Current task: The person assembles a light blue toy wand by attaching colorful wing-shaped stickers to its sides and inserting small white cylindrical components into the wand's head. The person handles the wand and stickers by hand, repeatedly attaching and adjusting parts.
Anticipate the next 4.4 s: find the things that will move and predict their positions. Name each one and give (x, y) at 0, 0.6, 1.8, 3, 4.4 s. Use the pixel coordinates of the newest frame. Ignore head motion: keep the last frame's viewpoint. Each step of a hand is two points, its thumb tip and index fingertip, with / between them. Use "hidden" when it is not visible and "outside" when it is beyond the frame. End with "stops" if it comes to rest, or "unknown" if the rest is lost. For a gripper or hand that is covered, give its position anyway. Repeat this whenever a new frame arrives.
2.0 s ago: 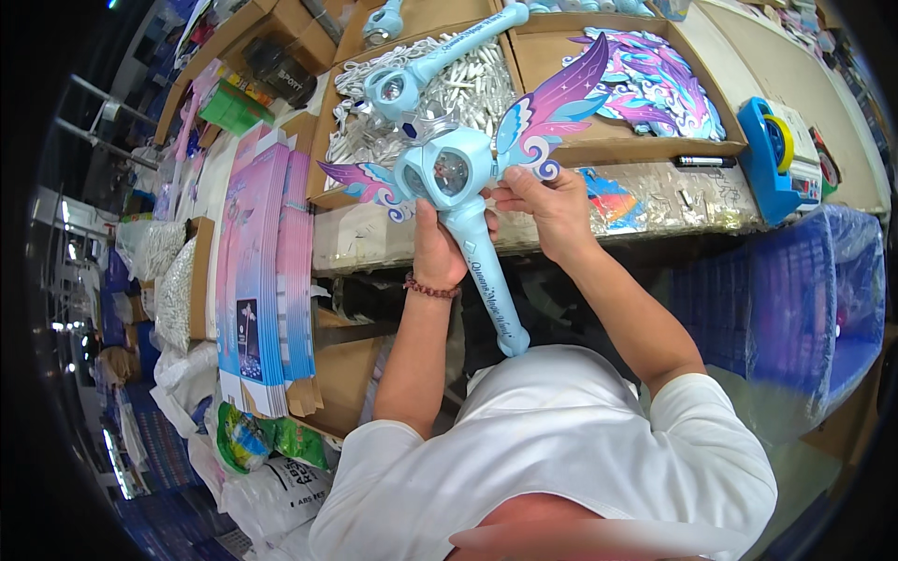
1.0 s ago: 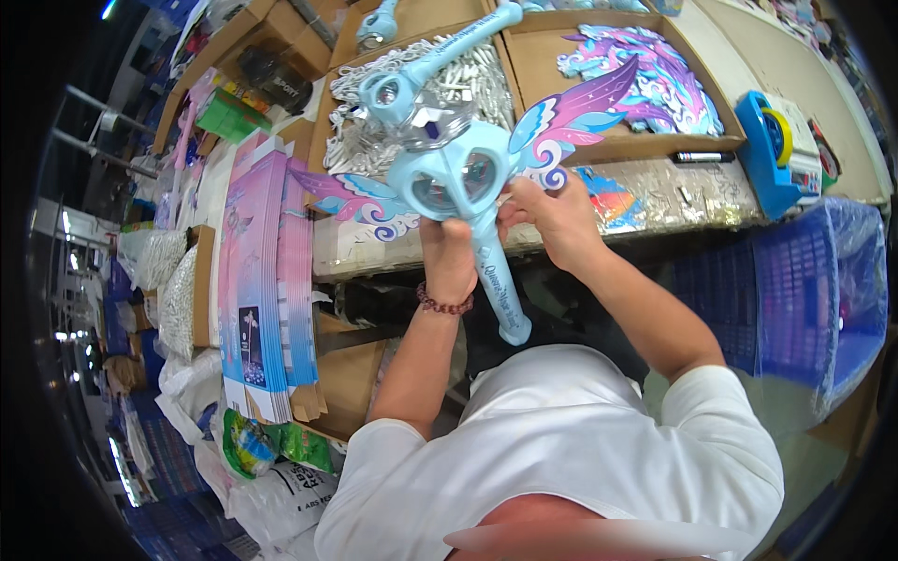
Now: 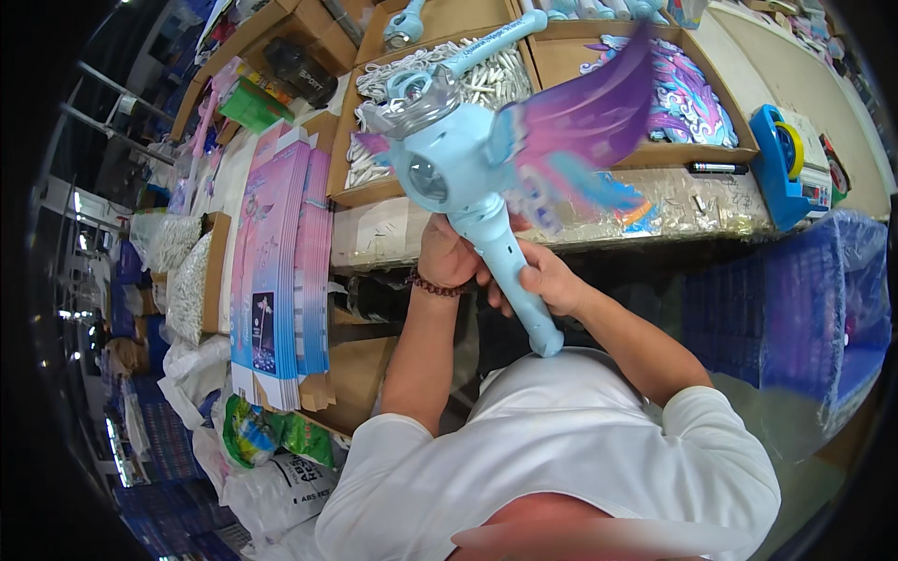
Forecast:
light blue toy wand: (480, 217) (472, 240) (446, 258) (488, 274) (486, 258)
purple and blue wing: (373, 146) (491, 140) (474, 149) (528, 146) (517, 123)
purple and blue wing: (578, 129) (360, 291) (334, 299) (413, 373) (401, 342)
small white screwdriver: hidden hidden (510, 248) (539, 271) hidden
left hand: (433, 219)/(487, 190) (365, 233)/(464, 160) (389, 233)/(439, 208) (438, 280)/(452, 209) (457, 243)/(453, 181)
right hand: (519, 267)/(487, 264) (512, 270)/(489, 283) (522, 263)/(513, 253) (541, 284)/(539, 277) (548, 254)/(564, 247)

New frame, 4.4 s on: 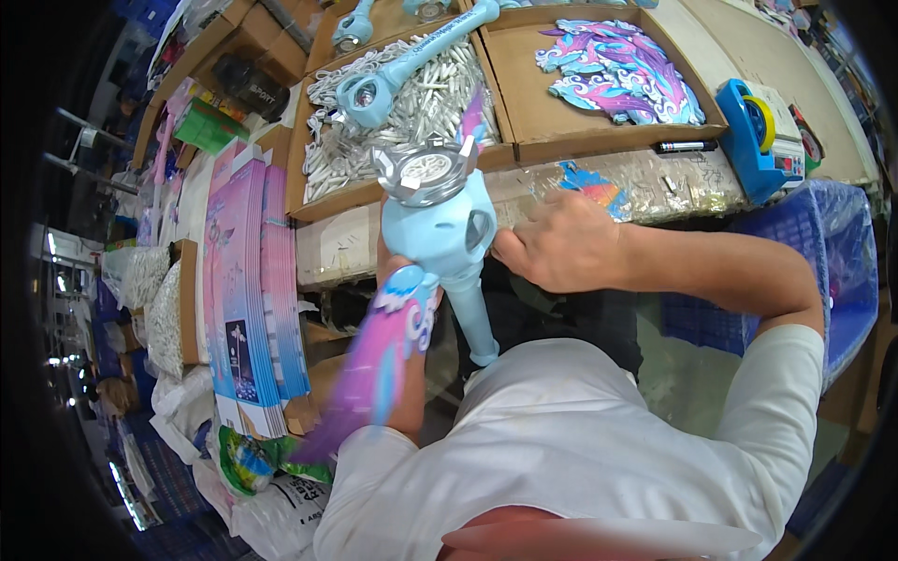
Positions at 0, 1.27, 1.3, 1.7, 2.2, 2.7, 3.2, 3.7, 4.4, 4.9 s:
light blue toy wand: (453, 262) (430, 239) (429, 240) (422, 232) (433, 248) (438, 257) (439, 253) (427, 266) (439, 241) (427, 228)
purple and blue wing: (474, 119) (463, 113) (463, 114) (449, 123) (458, 109) (474, 107) (476, 116) (477, 121) (476, 102) (462, 105)
purple and blue wing: (376, 358) (313, 299) (313, 297) (299, 272) (378, 354) (376, 371) (383, 375) (357, 389) (373, 362) (304, 280)
small white screwdriver: hidden hidden hidden (453, 228) (476, 241) (497, 253) (498, 244) (511, 284) hidden hidden
left hand: (421, 251)/(413, 184) (346, 210)/(391, 172) (344, 209)/(393, 169) (332, 207)/(405, 167) (415, 224)/(387, 176) (416, 256)/(393, 182) (413, 280)/(400, 176) (394, 290)/(405, 196) (420, 234)/(397, 158) (360, 201)/(391, 167)
right hand: (517, 253)/(533, 244) (480, 231)/(494, 226) (479, 231)/(495, 228) (466, 228)/(471, 255) (467, 241)/(468, 253) (490, 244)/(481, 277) (495, 267)/(516, 259) (487, 280)/(485, 308) (505, 257)/(518, 247) (494, 223)/(496, 212)

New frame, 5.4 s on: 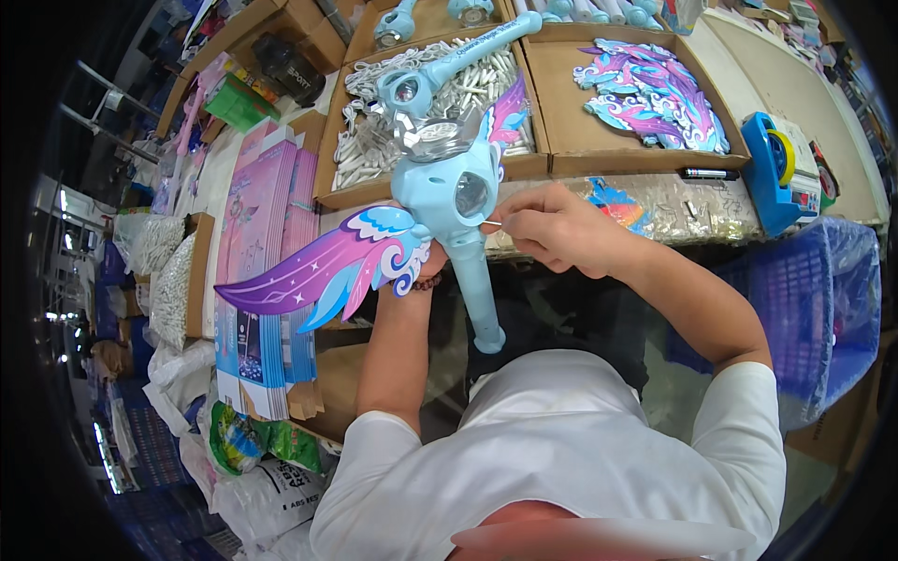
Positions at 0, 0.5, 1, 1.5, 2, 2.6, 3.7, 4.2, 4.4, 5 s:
light blue toy wand: (457, 233) (461, 237) (472, 234) (474, 240) (477, 231) (458, 240) (465, 248) (446, 241) (443, 241) (450, 242)
purple and blue wing: (508, 115) (507, 111) (523, 110) (536, 111) (517, 112) (512, 117) (517, 125) (500, 126) stops
purple and blue wing: (334, 266) (348, 291) (396, 341) (392, 354) (385, 300) (350, 306) (354, 304) (326, 270) (322, 269) (330, 283)
small white screwdriver: (498, 224) (499, 232) hidden hidden hidden (504, 237) (508, 235) (484, 219) (478, 222) (479, 233)
left hand: (362, 203)/(419, 172) (406, 185)/(435, 168) (437, 240)/(437, 157) (432, 251)/(443, 162) (435, 213)/(440, 154) (384, 210)/(435, 170) (382, 225)/(445, 182) (383, 212)/(446, 181) (377, 206)/(439, 178) (389, 218)/(448, 176)
right hand: (507, 226)/(490, 239) (508, 236)/(495, 258) (515, 254)/(527, 255) (518, 259)/(520, 287) (523, 242)/(528, 231) (520, 231)/(509, 258) (509, 237)/(505, 258) (499, 224)/(493, 238) (493, 228)/(492, 242) (492, 237)/(492, 247)

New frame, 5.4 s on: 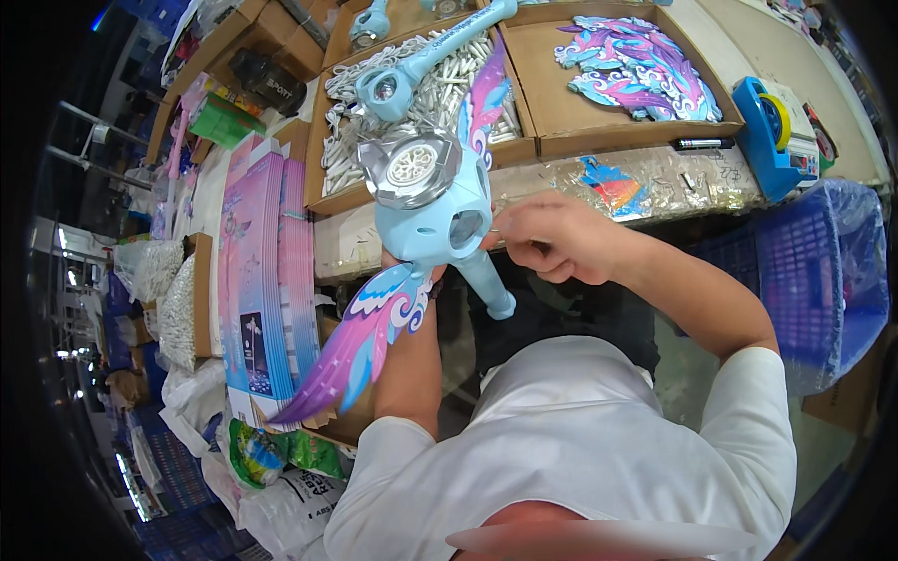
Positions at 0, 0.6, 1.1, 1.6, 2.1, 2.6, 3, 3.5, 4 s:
light blue toy wand: (449, 238) (455, 249) (460, 221) (455, 237) (466, 221) (429, 212) (452, 217) (474, 204) (452, 213)
purple and blue wing: (484, 101) (499, 102) (500, 89) (514, 84) (503, 97) (457, 99) (491, 113) (522, 106) (492, 107)
purple and blue wing: (358, 337) (398, 372) (371, 319) (394, 373) (382, 294) (314, 255) (336, 239) (377, 249) (334, 235)
small white screwdriver: hidden hidden hidden (535, 244) (520, 209) (507, 179) (518, 205) (530, 232) (514, 246)
left hand: (379, 231)/(414, 178) (409, 279)/(411, 180) (404, 201)/(424, 147) (405, 273)/(421, 160) (431, 199)/(420, 144) (356, 179)/(424, 149) (395, 190)/(450, 161) (407, 183)/(454, 151) (399, 187)/(426, 148)
right hand: (500, 226)/(494, 251) (505, 248)/(524, 274) (508, 234)/(530, 223) (513, 233)/(514, 260) (522, 230)/(523, 222) (510, 189)/(515, 184) (484, 237)/(467, 234) (491, 230)/(480, 232) (480, 234)/(465, 245)

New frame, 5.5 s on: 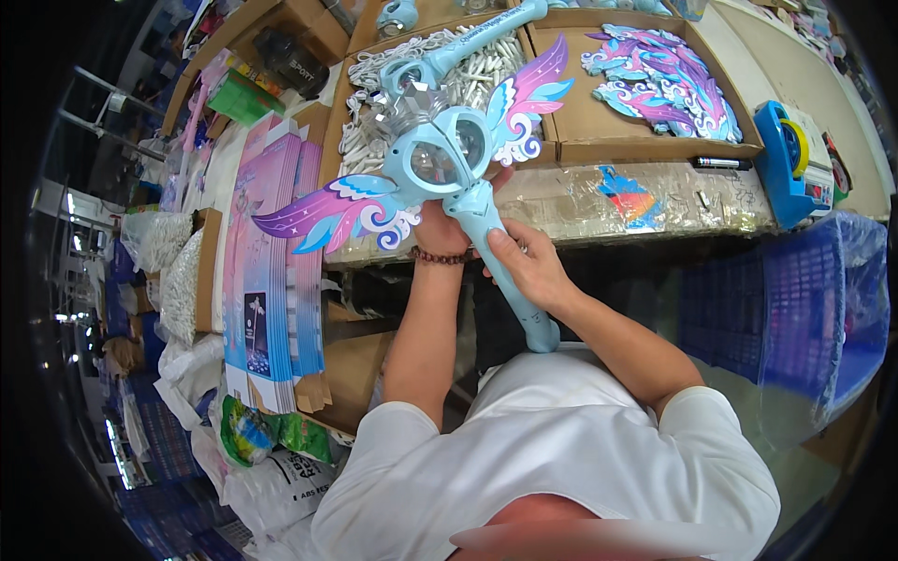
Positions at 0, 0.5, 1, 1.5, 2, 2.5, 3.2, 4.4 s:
light blue toy wand: (470, 205) (478, 200) (491, 198) (488, 200) (499, 196) (487, 199) stops
purple and blue wing: (528, 101) (554, 138) (572, 144) (545, 124) (568, 142) (555, 125) (570, 138) (555, 100)
purple and blue wing: (338, 213) (371, 231) (395, 240) (378, 218) (392, 219) (381, 209) (390, 237) (368, 188)
left hand: (407, 170)/(452, 139) (412, 184)/(465, 151) (434, 177)/(475, 151) (425, 172)/(468, 144) (446, 174)/(494, 153) (423, 169)/(465, 142) (436, 175)/(478, 148) (435, 166)/(480, 138)
right hand: (490, 231)/(477, 235) (495, 226)/(484, 230) (504, 224)/(497, 226) (504, 232)/(497, 231) (510, 221)/(503, 227) (502, 227)/(496, 230) stops

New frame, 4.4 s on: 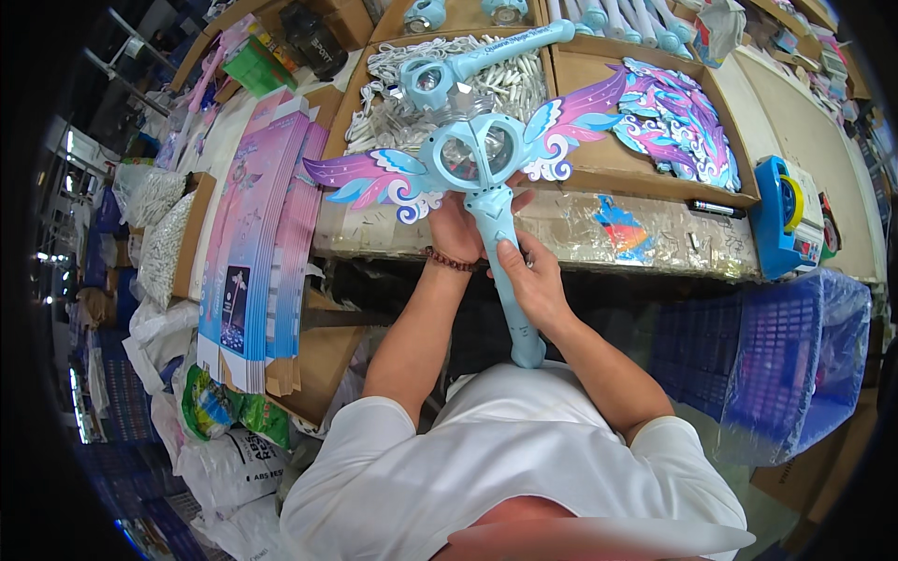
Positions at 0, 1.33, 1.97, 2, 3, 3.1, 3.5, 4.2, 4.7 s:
light blue toy wand: (488, 208) (493, 204) (627, 127) (626, 126) (438, 220) (437, 220) (437, 225) (433, 245) (441, 240)
purple and blue wing: (571, 126) (588, 126) (612, 240) (612, 240) (612, 240) (612, 240) (612, 240) (602, 249) (557, 102)
purple and blue wing: (372, 181) (364, 176) (501, 1) outside (370, 209) (372, 211) (359, 215) (338, 223) (347, 218)
small white screwdriver: (530, 261) hidden (662, 138) (660, 141) (459, 290) (456, 292) (458, 299) (543, 221) (593, 174)
left hand: (442, 170)/(489, 150) (440, 157)/(492, 141) (552, 249)/(545, 206) (550, 245)/(543, 206) (390, 185)/(451, 131) (392, 188)/(443, 129) (404, 182)/(445, 125) (385, 198)/(432, 158) (394, 194)/(444, 160)
right hand: (500, 241)/(492, 238) (496, 247)/(495, 229) (623, 109)/(608, 123) (619, 117)/(607, 132) (459, 275)/(484, 222) (457, 277)/(484, 220) (459, 284)/(485, 222) (561, 223)/(564, 202) (570, 149)/(561, 151)

